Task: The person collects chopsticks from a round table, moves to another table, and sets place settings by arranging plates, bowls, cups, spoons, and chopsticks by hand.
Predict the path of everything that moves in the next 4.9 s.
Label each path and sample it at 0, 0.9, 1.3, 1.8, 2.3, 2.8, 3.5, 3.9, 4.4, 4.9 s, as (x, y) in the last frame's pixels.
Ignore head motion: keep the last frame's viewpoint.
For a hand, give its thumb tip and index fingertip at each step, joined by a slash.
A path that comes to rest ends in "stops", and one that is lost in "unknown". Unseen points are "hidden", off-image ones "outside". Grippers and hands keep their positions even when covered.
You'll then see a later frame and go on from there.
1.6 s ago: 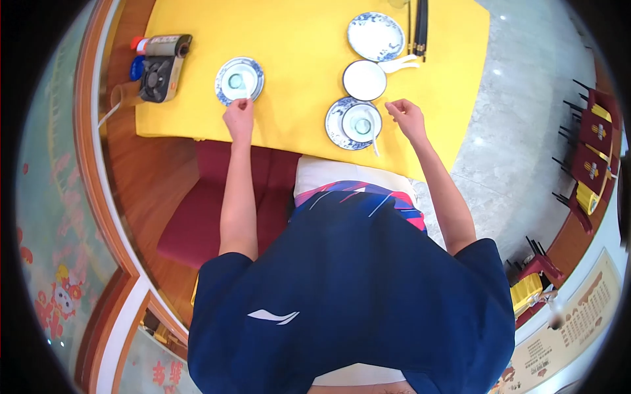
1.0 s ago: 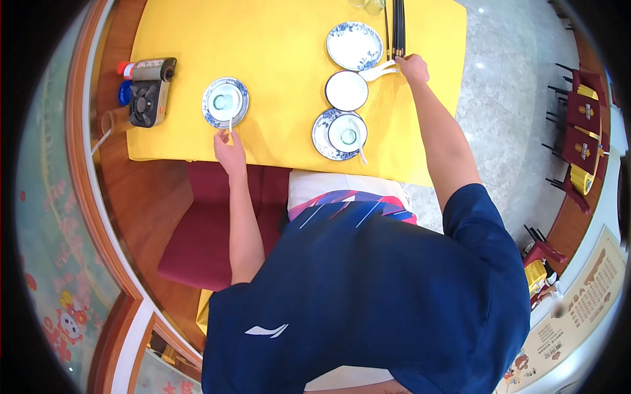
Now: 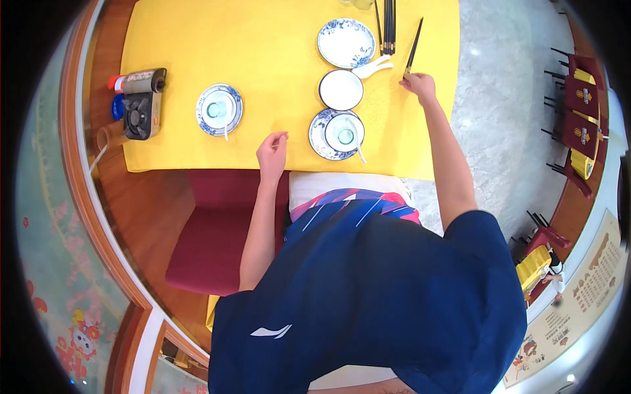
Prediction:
pair of black chopsticks: (414, 47) (284, 79) (239, 105) (196, 110) (205, 105) stops
pair of black chopsticks: (392, 26) (392, 26) (392, 26) (392, 26) (392, 26) (392, 26) (394, 20) (393, 20) (409, 46) (329, 89)
left hand: (282, 136)/(282, 134) (274, 119)/(286, 119) (235, 144)/(248, 142) (191, 155)/(195, 145) (195, 144)/(198, 138) (195, 148)/(198, 143) (218, 178)/(225, 171) (222, 184)/(232, 175) (253, 145)/(260, 141) (338, 117)/(341, 113)
right hand: (405, 73)/(404, 80) (287, 116)/(295, 106) (235, 67)/(237, 67) (194, 69)/(197, 69) (206, 68)/(209, 70) (221, 57)/(227, 59) (389, 43)/(397, 45) (392, 48)/(400, 49) (400, 72)/(405, 78) (345, 144)/(348, 143)

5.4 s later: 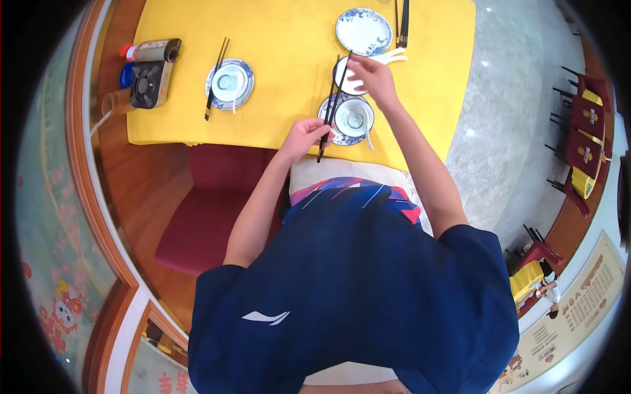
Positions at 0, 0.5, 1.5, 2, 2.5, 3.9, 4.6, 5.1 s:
pair of black chopsticks: (331, 106) (329, 119) (319, 106) (326, 106) (324, 97) stops
white bowl with dark rim: (351, 76) (351, 76) (351, 76) (351, 76) (351, 76) (401, 87) stops
left hand: (327, 127)/(334, 127) (327, 137)/(336, 136) (314, 141)/(319, 138) (323, 139)/(323, 136) (323, 134)/(319, 134) (349, 155)/(347, 152) (418, 148)/(404, 144) (473, 132)/(468, 122)
right hand: (350, 63)/(350, 61) (339, 60)/(337, 61) (323, 58)/(326, 59) (332, 62)/(334, 56) (337, 48)/(342, 43) (411, 88)/(412, 97) (471, 245)/(462, 250) (513, 187)/(508, 190)

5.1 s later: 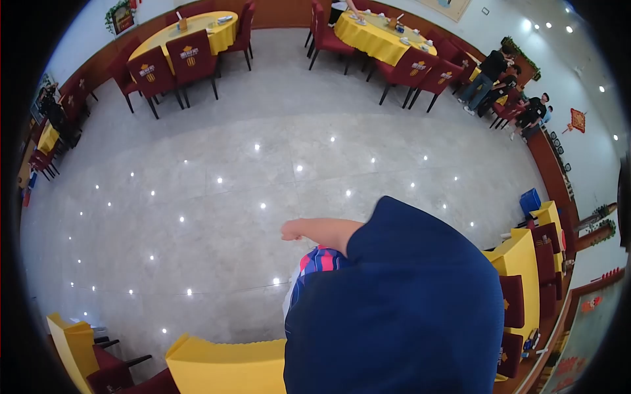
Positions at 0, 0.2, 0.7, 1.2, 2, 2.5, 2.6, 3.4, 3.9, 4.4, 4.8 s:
left hand: (273, 335)/(268, 342) (255, 332)/(250, 337) (285, 367)/(290, 361) (233, 373)/(236, 368) (190, 383)/(190, 380) outside outside outside outside outside outside
right hand: (286, 238)/(293, 239) (225, 245)/(232, 246) (182, 275)/(187, 277) (138, 338)/(141, 337) outside outside outside outside outside outside outside

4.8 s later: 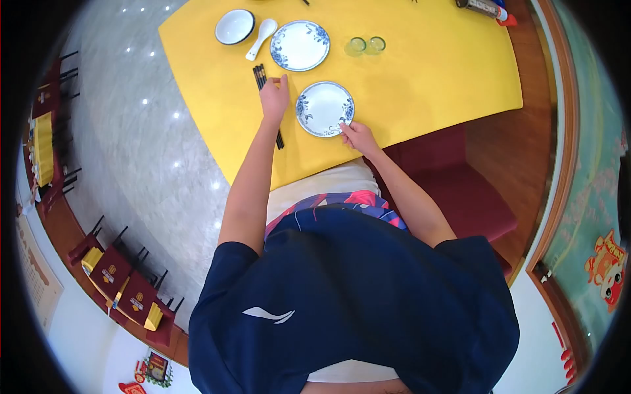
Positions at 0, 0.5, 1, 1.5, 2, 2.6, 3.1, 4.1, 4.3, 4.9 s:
blue and white plate: (324, 109) (329, 108) (348, 112) (436, 90) (465, 81) stops
blue and white plate: (300, 45) (297, 50) (323, 105) stops
white bowl with dark rim: (235, 27) (235, 27) (235, 27) (235, 27) (235, 27) (235, 27) (235, 27) (324, 104) (325, 106) (386, 87)
left hand: (287, 76)/(281, 82) (282, 65)/(284, 74) (321, 121)/(321, 130) (366, 122)/(364, 118) (324, 126)/(324, 122) (321, 89)/(320, 92) (229, 36)/(237, 48) (312, 110)/(308, 118) (314, 110)/(309, 118) (309, 107)/(309, 121)
right hand: (342, 123)/(343, 134) (354, 109)/(353, 125) (367, 117)/(364, 123) (441, 108)/(432, 112) (465, 98)/(453, 99) (367, 52)/(376, 36) (399, 114)/(409, 100) (341, 105)/(352, 114) (340, 105)/(353, 113) (402, 95)/(400, 109)

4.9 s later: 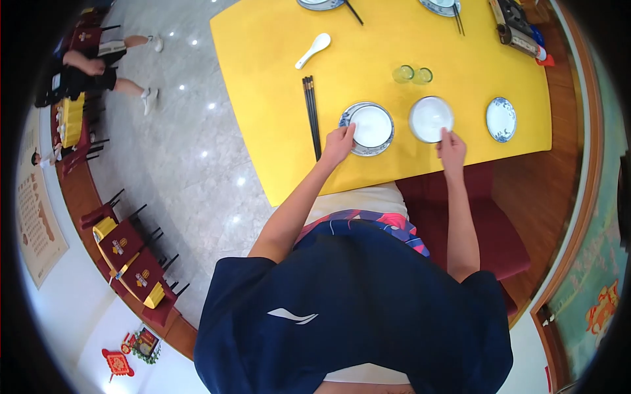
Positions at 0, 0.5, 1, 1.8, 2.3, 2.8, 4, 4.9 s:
white bowl with dark rim: (431, 119) (511, 124) stops
small clear glass: (403, 74) (403, 74) (403, 74) (405, 74) (375, 121) (372, 125) stops
small clear glass: (422, 76) (422, 76) (422, 76) (422, 76) (422, 76) (422, 76) (509, 122) (511, 123)
left hand: (355, 126)/(352, 139) (356, 128)/(357, 140) (355, 126)/(359, 137) (256, 176)/(264, 175) (277, 172)/(278, 170) (282, 172)/(280, 170) (297, 171)/(285, 180) (302, 72)/(290, 65)
right hand: (443, 129)/(440, 142) (510, 133)/(504, 136) (500, 130)/(489, 135) (404, 78)/(408, 63) (370, 127)/(373, 109) (388, 113)/(399, 93) (510, 126)/(518, 117) (372, 196)/(382, 188)

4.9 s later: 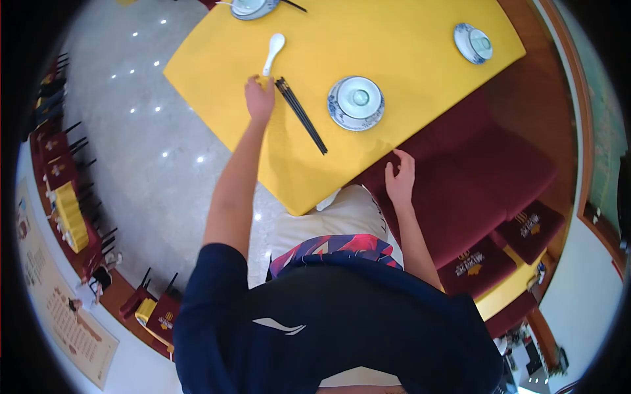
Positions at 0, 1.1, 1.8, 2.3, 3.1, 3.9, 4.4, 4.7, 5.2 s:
pair of black chopsticks: (300, 116) (300, 116) (300, 116) (300, 116) (300, 116) (300, 116) (296, 120) (294, 121) (288, 124)
white ceramic spoon: (274, 52) (343, 131) (500, 53) (494, 55) stops
white ceramic spoon: hidden (337, 133) (312, 140) (330, 131) (383, 102) (375, 111) stops
left hand: (271, 78)/(257, 77) (333, 149)/(337, 148) (322, 164)/(325, 157) (345, 153)/(350, 150) (339, 134)/(344, 138) (314, 138)/(309, 143) (312, 137)/(308, 144) (311, 141)/(307, 149) (303, 138)/(296, 138)
right hand: (391, 164)/(397, 152) (336, 152)/(331, 153) (505, 67)/(505, 67) (497, 61)/(506, 65) (390, 134)/(392, 137) (384, 127)/(390, 126) (325, 152)/(333, 149) (320, 152)/(327, 149) (325, 160)/(330, 158)

